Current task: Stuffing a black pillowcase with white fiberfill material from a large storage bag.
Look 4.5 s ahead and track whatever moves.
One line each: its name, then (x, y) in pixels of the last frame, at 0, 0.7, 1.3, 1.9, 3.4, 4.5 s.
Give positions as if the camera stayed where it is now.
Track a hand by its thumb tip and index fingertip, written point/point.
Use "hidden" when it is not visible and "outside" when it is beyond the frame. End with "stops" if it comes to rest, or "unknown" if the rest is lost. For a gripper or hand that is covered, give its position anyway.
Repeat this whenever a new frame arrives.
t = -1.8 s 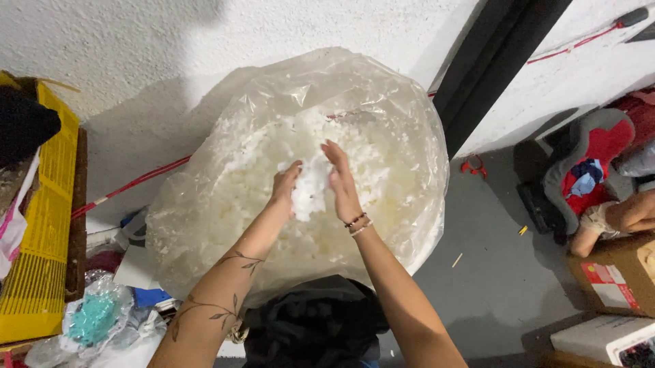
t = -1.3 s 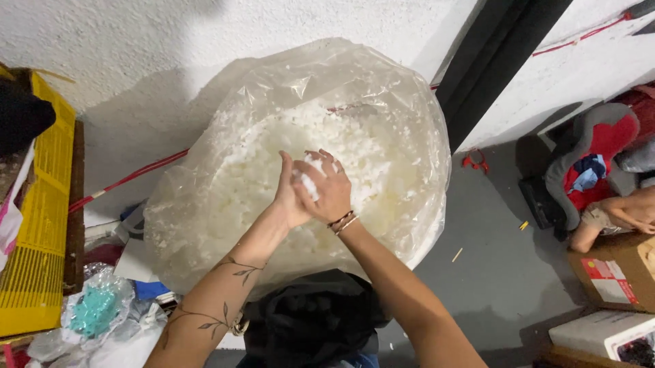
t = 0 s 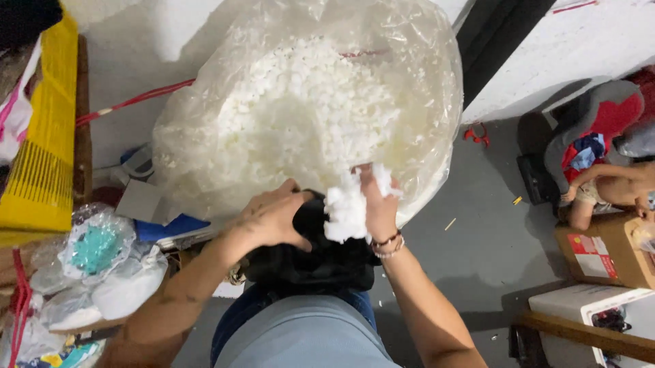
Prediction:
black pillowcase: (310, 250) (313, 260) (322, 262) stops
white fiberfill clump: (350, 208) (323, 220) hidden hidden hidden hidden
white fiberfill clump: hidden hidden hidden hidden (336, 95) (306, 115)
left hand: (314, 253)/(312, 204) (305, 234)/(324, 199) (308, 232)/(339, 207) (313, 237)/(339, 209) (353, 76)/(336, 117) (290, 93)/(293, 105)
right hand: (364, 169)/(362, 164) (314, 207)/(319, 205) (316, 245)/(318, 244) (330, 226)/(319, 228) (338, 104)/(351, 114) (356, 124)/(362, 106)

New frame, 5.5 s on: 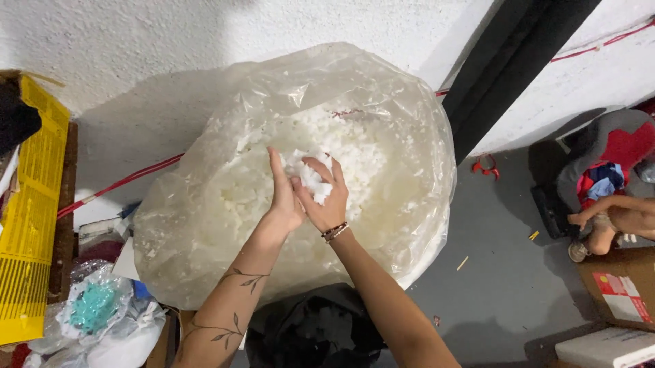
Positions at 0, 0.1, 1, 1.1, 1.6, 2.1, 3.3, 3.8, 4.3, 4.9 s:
black pillowcase: (315, 329) (315, 329) (315, 329) (315, 329) (315, 329) (315, 329) (322, 339) (334, 341) (332, 341) (327, 345)
white fiberfill clump: (311, 179) (311, 178) (315, 184) (325, 182) (328, 198) (346, 188) (379, 177) (378, 189) (367, 205) (380, 205)
left hand: (270, 149)/(303, 167) (269, 147)/(314, 163) (283, 179)/(289, 171) (277, 178)/(279, 177) (323, 212)/(319, 185) (308, 219)/(298, 199) (356, 297)/(350, 293) (371, 349)/(329, 344) (379, 318)/(358, 308) (361, 328)/(347, 297)
right hand: (293, 180)/(303, 162) (295, 181)/(305, 165) (303, 187)/(311, 168) (312, 179)/(319, 163) (315, 173)/(324, 170) (342, 165)/(344, 164) (386, 162)/(376, 163) (390, 170)/(377, 169) (369, 183)/(372, 184) (384, 184)/(385, 182)

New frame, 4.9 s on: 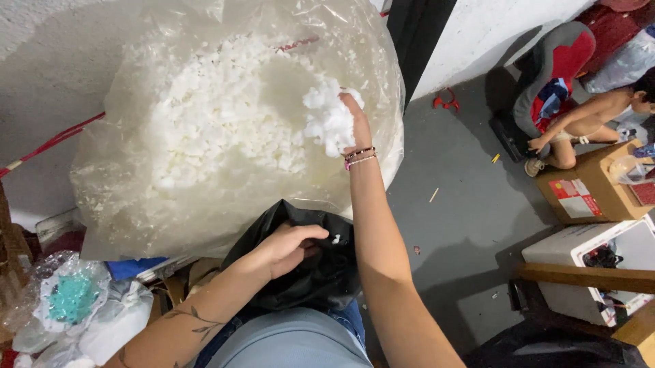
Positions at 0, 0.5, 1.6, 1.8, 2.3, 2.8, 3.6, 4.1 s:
black pillowcase: (305, 264) (296, 259) (304, 267) (301, 264) (300, 262) (296, 267) (296, 270) (287, 276)
white fiberfill clump: (332, 119) (329, 116) (319, 138) (318, 137) (321, 141) (327, 139) (319, 144) (332, 131)
left hand: (331, 236)/(318, 220) (315, 258)/(307, 256) (323, 255)/(316, 257) (308, 259)/(315, 260) (305, 248)/(300, 265) (306, 195)/(312, 181) (315, 250)/(299, 259) (331, 251)/(328, 244)
right hand: (330, 94)/(333, 95) (327, 98)/(325, 98) (326, 109)/(327, 111) (326, 111)/(327, 112) (328, 114)/(327, 115) (326, 112)/(322, 115) (305, 121)/(300, 123) (314, 112)/(307, 113)

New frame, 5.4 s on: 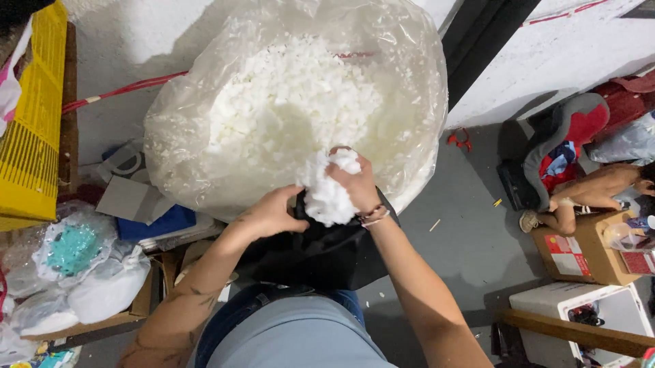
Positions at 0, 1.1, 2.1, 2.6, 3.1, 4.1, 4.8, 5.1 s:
black pillowcase: (315, 250) (359, 259) (319, 251) (322, 236) stops
left hand: (314, 225)/(305, 186) (332, 251)/(355, 210) (303, 213)/(311, 185) (291, 145)/(288, 136) (247, 38)/(241, 26) (262, 9)/outside (356, 99)/(336, 43) (354, 105)/(344, 67)
right hand: (321, 165)/(327, 153) (328, 235)/(334, 229) (326, 223)/(318, 226) (318, 115)/(317, 108) (285, 105)/(269, 60) (300, 125)/(296, 109) (310, 115)/(322, 106) (326, 105)/(330, 109)

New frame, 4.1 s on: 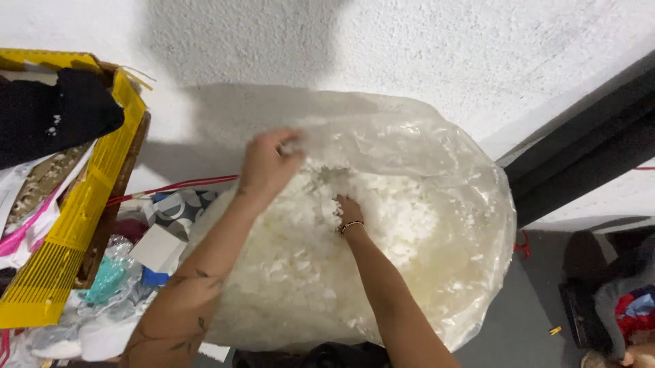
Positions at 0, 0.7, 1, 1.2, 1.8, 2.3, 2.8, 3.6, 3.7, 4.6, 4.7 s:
white fiberfill clump: hidden (363, 219) (366, 235) (364, 235) (357, 233) (341, 229) (341, 228) (350, 250) (351, 253) (389, 248) (390, 262)
left hand: (306, 156)/(305, 137) (382, 272)/(373, 208) (384, 256)/(381, 216) (385, 248)/(381, 229) (367, 222)/(359, 224) (339, 205)/(340, 214) (332, 197)/(340, 206) (333, 246)/(342, 224) (359, 244)/(352, 225) (355, 248)/(343, 234) (348, 269)/(335, 243)
right hand: (336, 215)/(336, 198) (345, 218)/(361, 206) (360, 225)/(366, 218) (371, 223)/(365, 217) (400, 236)/(360, 229) (377, 257)/(374, 246) (413, 248)/(416, 242) (326, 265)/(336, 235) (330, 265)/(335, 238) (411, 224)/(403, 232) (414, 234)/(399, 245)

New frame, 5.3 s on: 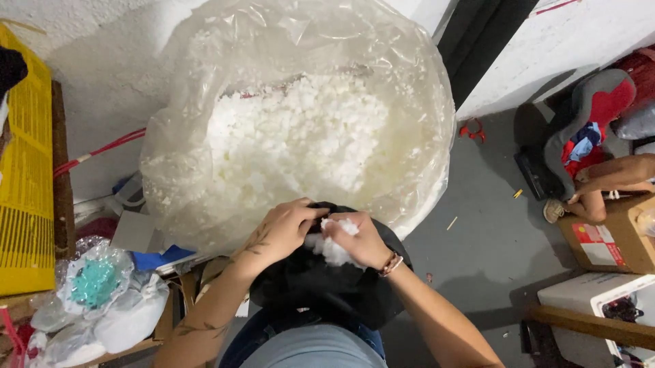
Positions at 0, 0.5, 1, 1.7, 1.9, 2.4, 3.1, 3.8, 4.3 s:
black pillowcase: (325, 274) (340, 287) (324, 287) (328, 267) stops
white fiberfill clump: hidden hidden hidden hidden hidden (310, 133) (312, 108) (298, 130) (322, 133)
left hand: (316, 221)/(326, 220) (332, 246)/(360, 240) (318, 237)/(342, 229) (283, 135)/(249, 142) (287, 143)/(266, 156) (315, 124)/(294, 138) (332, 88)/(314, 118) (286, 102)/(296, 106) (291, 140)/(319, 98)
right hand: (321, 220)/(330, 242) (303, 264)/(308, 261) (329, 261)/(318, 260) (316, 140)/(350, 149) (305, 151)/(336, 165) (309, 137)/(315, 154) (327, 96)/(316, 121) (335, 145)/(341, 133) (288, 150)/(317, 101)

